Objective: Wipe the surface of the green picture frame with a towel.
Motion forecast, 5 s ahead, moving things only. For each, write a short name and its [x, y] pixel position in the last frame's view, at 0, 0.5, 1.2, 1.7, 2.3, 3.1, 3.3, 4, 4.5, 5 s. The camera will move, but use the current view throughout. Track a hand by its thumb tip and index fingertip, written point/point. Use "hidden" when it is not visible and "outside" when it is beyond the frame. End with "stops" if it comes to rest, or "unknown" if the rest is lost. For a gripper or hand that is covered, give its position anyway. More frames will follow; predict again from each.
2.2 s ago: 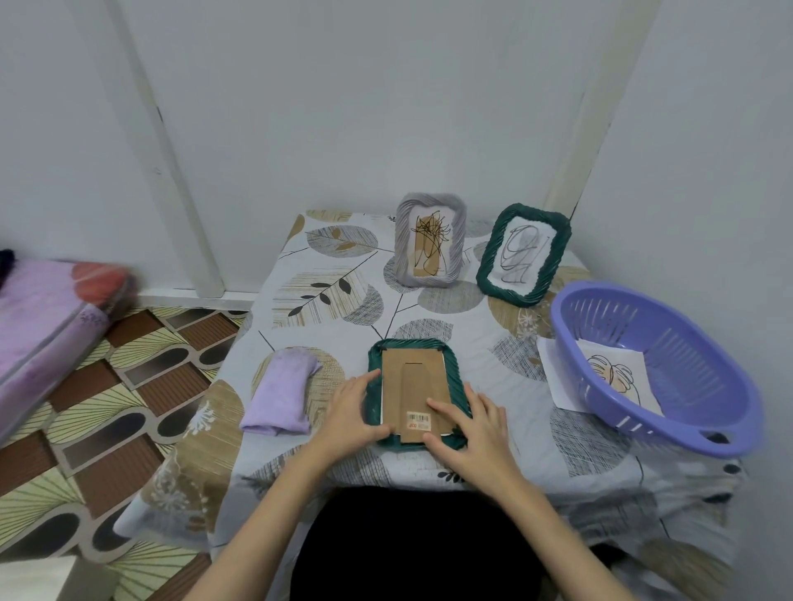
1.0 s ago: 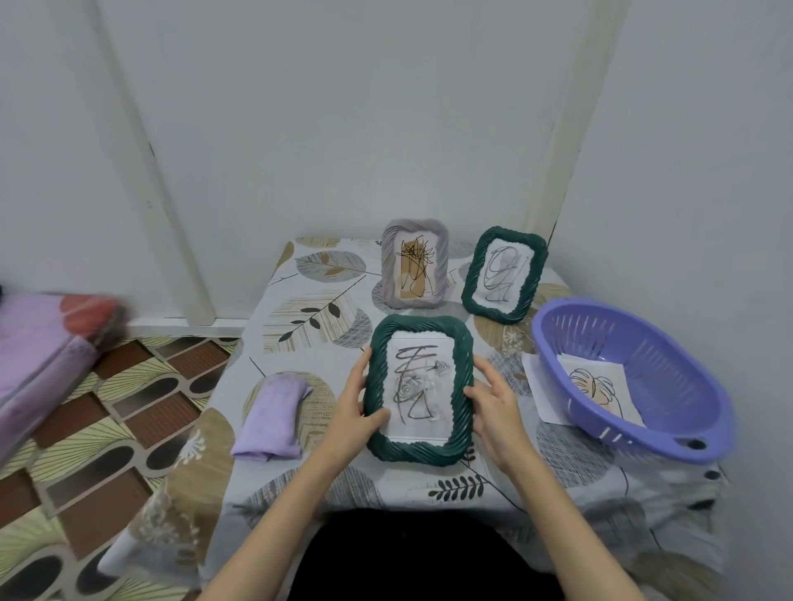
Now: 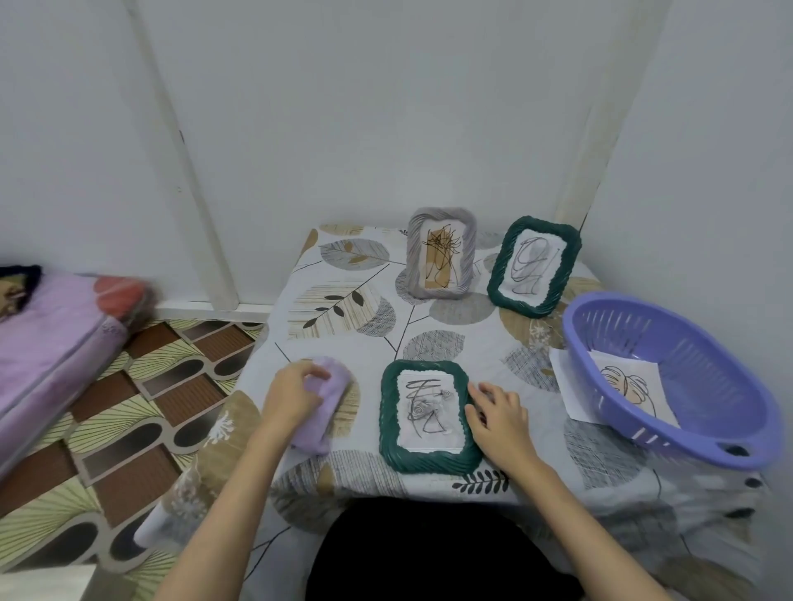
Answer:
purple towel: [318, 404] [430, 392] [446, 402] [421, 401] [426, 390] [420, 399] [423, 399] [420, 388] [430, 401] [430, 399]
left hand: [316, 396]/[328, 374] [427, 391]/[425, 351] [406, 440]/[390, 366] [401, 454]/[390, 369] stops
right hand: [467, 402]/[468, 379] [439, 381]/[433, 374] [443, 421]/[437, 399] [424, 418]/[412, 402] [425, 401]/[424, 374] [418, 408]/[422, 389] [426, 391]/[425, 383] [423, 400]/[421, 385] [436, 410]/[429, 397] [442, 407]/[430, 402]

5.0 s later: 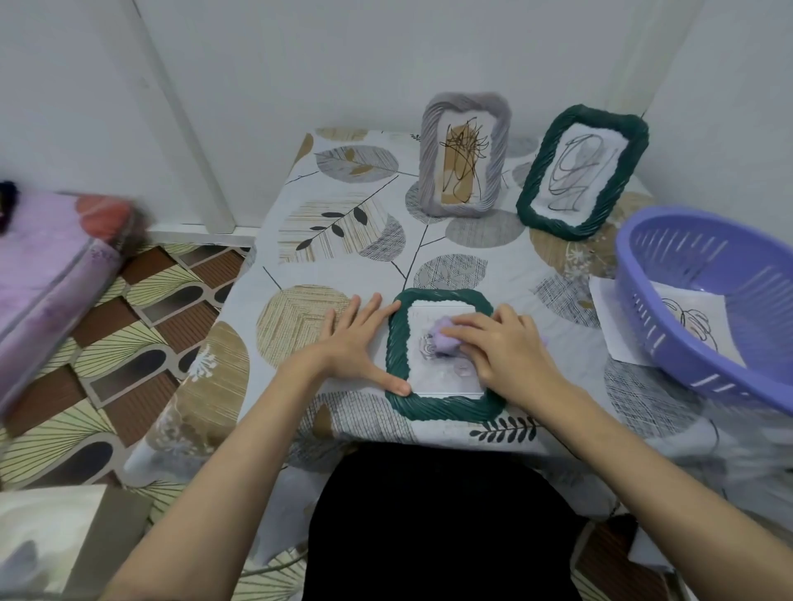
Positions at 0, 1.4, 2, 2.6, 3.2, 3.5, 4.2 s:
purple towel: [449, 336] [418, 352] [413, 337] [458, 316] [438, 362] [444, 304] [452, 306]
right hand: [461, 344]/[447, 338] [430, 360]/[417, 348] [422, 350]/[408, 335] [461, 327]/[463, 305] [431, 374]/[438, 361] [435, 304]/[442, 293] [445, 305]/[449, 298]

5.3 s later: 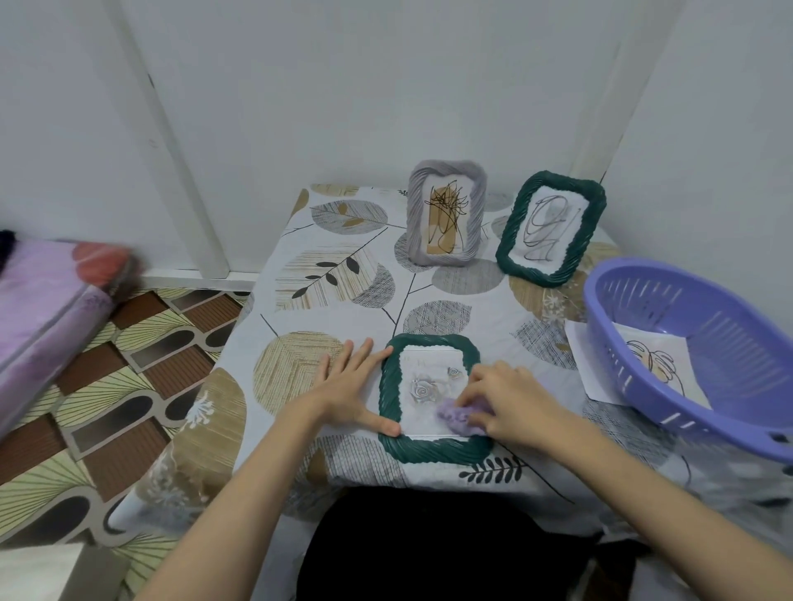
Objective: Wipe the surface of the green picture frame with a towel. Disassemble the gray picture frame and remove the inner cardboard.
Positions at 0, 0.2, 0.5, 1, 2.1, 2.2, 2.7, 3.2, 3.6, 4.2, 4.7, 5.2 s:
green picture frame: [435, 397] [435, 397] [435, 397] [435, 397] [442, 353] [443, 349] [428, 335] [380, 296] [337, 220] stops
purple towel: [462, 414] [464, 375] [462, 368] [307, 378] [288, 385] stops
left hand: [403, 436]/[395, 346] [404, 432]/[392, 344] [439, 334]/[451, 327] [311, 365]/[313, 330] [409, 370]/[390, 297] [405, 363]/[390, 287] [389, 350]/[369, 268] [349, 313]/[330, 238] [314, 235]/[298, 175] [320, 229]/[294, 181] [321, 227]/[292, 184] [413, 229]/[408, 183]
right hand: [454, 410]/[448, 395] [458, 365]/[462, 357] [476, 328]/[465, 334] [458, 371]/[449, 352] [484, 360]/[514, 300] [486, 358]/[515, 292] [465, 338]/[498, 253] [416, 239]/[405, 201] [369, 170]/[353, 165] [356, 165]/[351, 177] [364, 168]/[364, 172] [471, 214]/[482, 173]

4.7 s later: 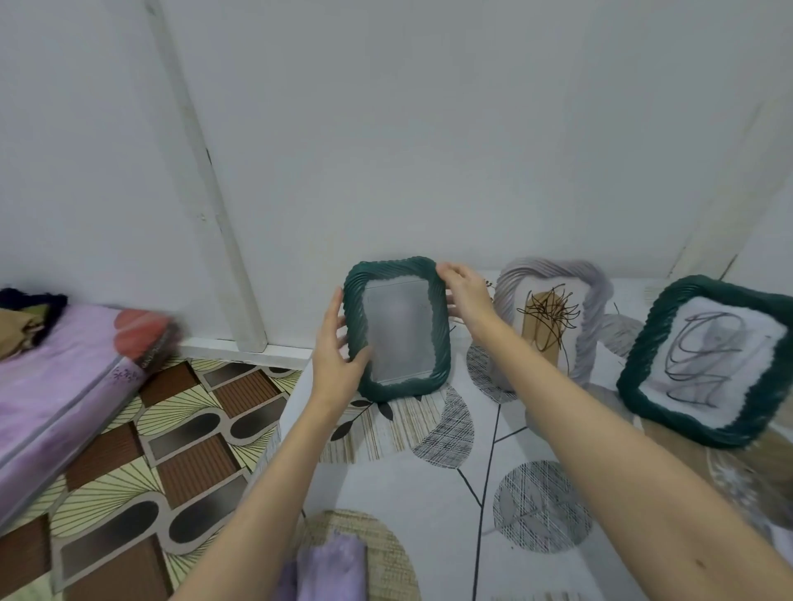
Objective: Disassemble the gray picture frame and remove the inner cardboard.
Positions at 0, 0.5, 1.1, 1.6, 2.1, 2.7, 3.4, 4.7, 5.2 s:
gray picture frame: [551, 325] [549, 329] [567, 390] [695, 589] outside outside outside stops
paper with ochre drawing: [549, 326] [547, 331] [561, 389] [652, 559] hidden hidden hidden hidden hidden
left hand: [374, 343]/[341, 288] [503, 353]/[498, 291] [515, 423]/[505, 327] outside/[610, 469] outside/[540, 503] outside/[485, 532] outside outside [485, 512]/[470, 467]
right hand: [434, 265]/[433, 267] [591, 338]/[611, 283] [620, 414]/[655, 328] outside/[772, 533] outside outside outside outside [606, 531]/[595, 486]

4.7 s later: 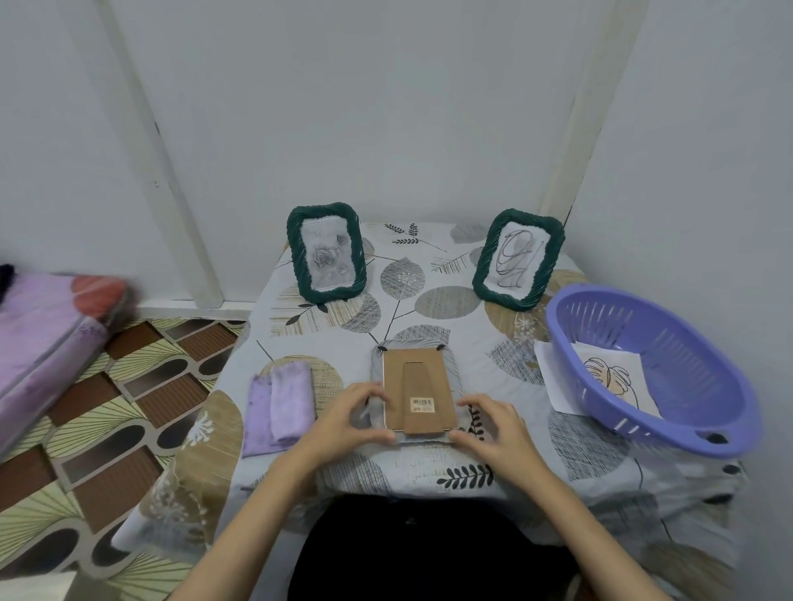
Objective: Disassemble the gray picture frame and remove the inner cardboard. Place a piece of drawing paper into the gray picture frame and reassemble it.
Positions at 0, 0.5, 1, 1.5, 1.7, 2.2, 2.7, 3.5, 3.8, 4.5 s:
brown cardboard backing: [416, 389] [416, 389] [416, 389] [416, 389] [414, 390] [413, 382] [416, 373] [474, 389] [479, 393] [479, 393]
left hand: [396, 437]/[396, 407] [382, 347]/[375, 328] [390, 339]/[386, 337] [388, 338]/[382, 335] [381, 366]/[383, 350] [375, 370]/[381, 344] [380, 373]/[388, 363] [358, 369]/[358, 354] [386, 391]/[366, 365] [379, 380]/[379, 346]
right hand: [452, 436]/[453, 407] [446, 346]/[445, 329] [432, 340]/[431, 334] [441, 339]/[440, 332] [407, 381]/[435, 381] [402, 386]/[433, 375] [405, 378]/[432, 366] [453, 393]/[484, 379] [391, 404]/[393, 378] [388, 404]/[398, 376]

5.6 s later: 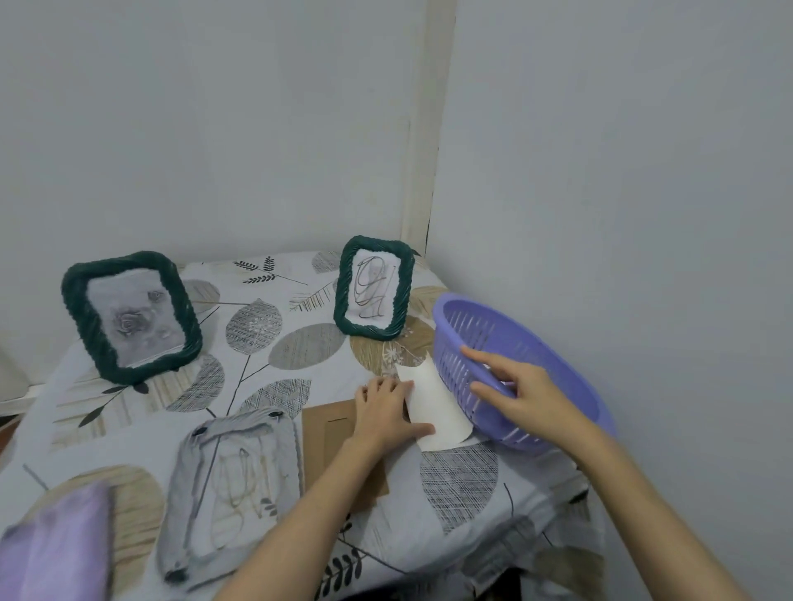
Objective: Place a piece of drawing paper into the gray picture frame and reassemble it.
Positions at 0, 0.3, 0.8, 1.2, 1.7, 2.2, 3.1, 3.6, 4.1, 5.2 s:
paper with ochre drawing: [434, 406] [437, 407] [418, 415] stops
paper with leaf drawing: [477, 399] [477, 399] [477, 399] [485, 403] [486, 397] [482, 376] [270, 416] [252, 467] [255, 475] [256, 484]
purple plastic basket: [518, 372] [519, 370] [498, 384] [499, 389] [502, 392] [497, 386] [496, 393] stops
left hand: [434, 424]/[412, 379] [431, 423]/[436, 395] [389, 348]/[403, 332] [428, 383]/[416, 344] [428, 387]/[415, 345] [426, 377]/[415, 344] [230, 421]/[226, 392] [202, 512]/[204, 453] [205, 533]/[205, 466] [217, 532]/[204, 462]
right hand: [472, 384]/[461, 347] [473, 372]/[464, 336] [430, 420]/[418, 377] [480, 395]/[498, 350] [504, 398]/[522, 366] [505, 355]/[495, 354] [298, 438]/[286, 401] [273, 494]/[264, 450] [278, 505]/[266, 457] [279, 503]/[262, 470]

